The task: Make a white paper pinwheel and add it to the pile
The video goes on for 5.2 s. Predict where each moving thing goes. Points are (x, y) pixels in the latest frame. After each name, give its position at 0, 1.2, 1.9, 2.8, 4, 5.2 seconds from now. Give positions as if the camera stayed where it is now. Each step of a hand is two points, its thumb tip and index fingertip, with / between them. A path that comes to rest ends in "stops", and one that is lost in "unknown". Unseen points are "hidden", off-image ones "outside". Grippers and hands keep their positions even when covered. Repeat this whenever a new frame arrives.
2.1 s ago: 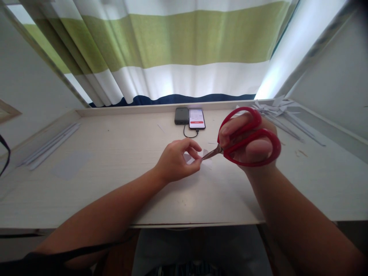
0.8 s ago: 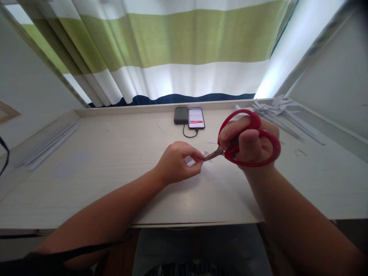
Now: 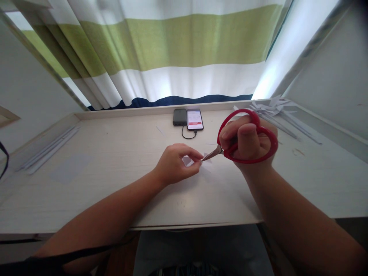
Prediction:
red-handled scissors: (235, 143) (225, 142) (230, 142) stops
white folded paper pinwheel: (196, 160) (194, 148) (191, 140) (187, 133) (190, 147) (190, 147)
left hand: (199, 163)/(204, 159) (190, 150)/(193, 150) (190, 148)/(190, 146) (191, 153)/(189, 157) (188, 147)/(189, 147) (193, 150)/(194, 146)
right hand: (244, 124)/(227, 144) (228, 148)/(222, 147) (197, 145)/(195, 145) (199, 146)/(194, 147) (200, 145)/(196, 145) (194, 147)/(195, 149)

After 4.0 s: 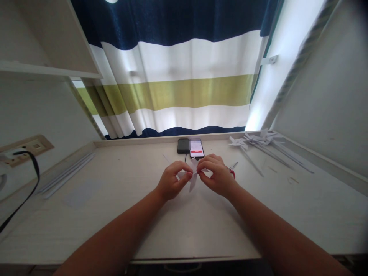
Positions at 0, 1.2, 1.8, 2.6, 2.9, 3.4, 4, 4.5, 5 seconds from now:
white folded paper pinwheel: (193, 174) (194, 174) (194, 175) (199, 185) stops
left hand: (192, 174)/(193, 174) (196, 177)/(197, 173) (192, 176)/(193, 178) (194, 182)/(196, 182) (192, 181)/(195, 181) (192, 181)/(195, 180) (192, 182)/(196, 180) (192, 185)/(196, 181) (193, 185)/(195, 176)
right hand: (202, 172)/(199, 173) (197, 175)/(198, 176) (196, 181)/(198, 182) (208, 181)/(198, 181) (208, 182)/(199, 183) (208, 183)/(202, 182) (206, 181)/(200, 181) (208, 181)/(203, 180) (200, 181)/(199, 180)

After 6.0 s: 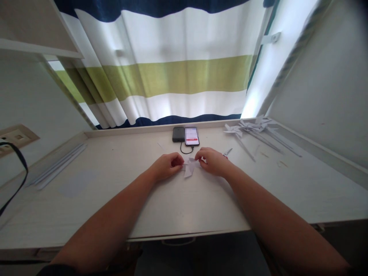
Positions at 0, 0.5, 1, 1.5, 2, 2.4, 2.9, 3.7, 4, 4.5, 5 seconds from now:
left hand: (182, 167)/(183, 164) (188, 162)/(185, 158) (188, 163)/(188, 159) (188, 160)/(189, 157) (189, 162)/(188, 160) (189, 162)/(189, 158) (188, 162)/(188, 161) (188, 162)/(188, 162) stops
right hand: (200, 161)/(195, 161) (191, 164)/(188, 160) (191, 163)/(189, 161) (191, 163)/(190, 160) (190, 161)/(191, 161) (191, 162)/(190, 161) (191, 163)/(190, 164) (192, 162)/(190, 162) (191, 163)/(192, 163) (192, 163)/(194, 165) (193, 164)/(193, 166)

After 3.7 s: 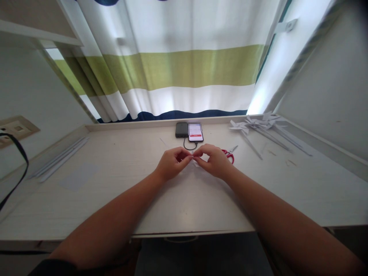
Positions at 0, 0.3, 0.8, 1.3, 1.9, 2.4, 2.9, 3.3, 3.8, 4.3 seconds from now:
red-handled scissors: (228, 154) (228, 154) (228, 154) (228, 154) (228, 154) (220, 155) (232, 119) (223, 141) (223, 145) (224, 145)
white folded paper pinwheel: (194, 161) (194, 161) (194, 161) (193, 162) (194, 161) (191, 158) (189, 157) (197, 165) (200, 170) (201, 171)
left hand: (192, 158)/(191, 158) (193, 158)/(192, 159) (193, 159)/(193, 159) (192, 160)/(192, 160) (193, 160)/(192, 161) (189, 157)/(189, 159) (189, 157)/(190, 158) (196, 164)/(196, 165) (197, 168)/(198, 169) (198, 170)/(199, 171)
right hand: (196, 159)/(194, 159) (195, 159)/(196, 159) (196, 160)/(198, 161) (197, 160)/(197, 162) (197, 159)/(198, 160) (227, 159)/(220, 157) (223, 123)/(228, 122) (246, 128)/(225, 130) (242, 127)/(223, 138) (239, 123)/(224, 138)

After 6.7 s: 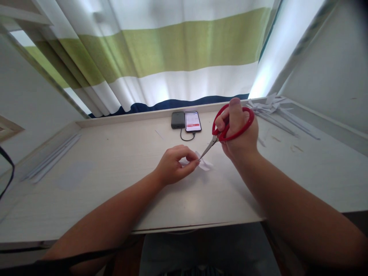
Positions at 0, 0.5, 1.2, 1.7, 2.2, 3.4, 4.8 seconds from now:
red-handled scissors: (224, 130) (215, 127) (227, 141) stops
white folded paper pinwheel: (200, 162) (198, 160) (194, 151) (193, 150) (192, 150) (192, 151) (191, 158)
left hand: (198, 163)/(198, 163) (196, 161)/(198, 159) (192, 154)/(194, 155) (190, 152)/(191, 152) (189, 150)/(188, 147) (191, 150)/(186, 146) (188, 156)/(189, 155)
right hand: (239, 104)/(218, 120) (214, 129)/(215, 129) (199, 143)/(198, 147) (194, 151)/(194, 150) (191, 148)/(193, 150) (191, 148)/(192, 150) (196, 156)/(197, 156)

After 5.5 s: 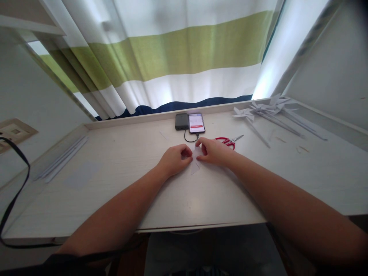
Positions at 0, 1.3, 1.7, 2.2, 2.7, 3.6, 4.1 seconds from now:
white folded paper pinwheel: (195, 159) (195, 161) (190, 160) (192, 159) (192, 151) stops
left hand: (192, 159)/(192, 157) (192, 159)/(189, 154) (182, 158)/(189, 155) (188, 156)/(189, 155) (191, 149)/(191, 147) stops
right hand: (199, 159)/(198, 148) (198, 159)/(194, 161) (200, 160)/(194, 161) (198, 156)/(194, 156) (198, 147)/(192, 140) (194, 150)/(189, 146) (195, 149)/(191, 147)

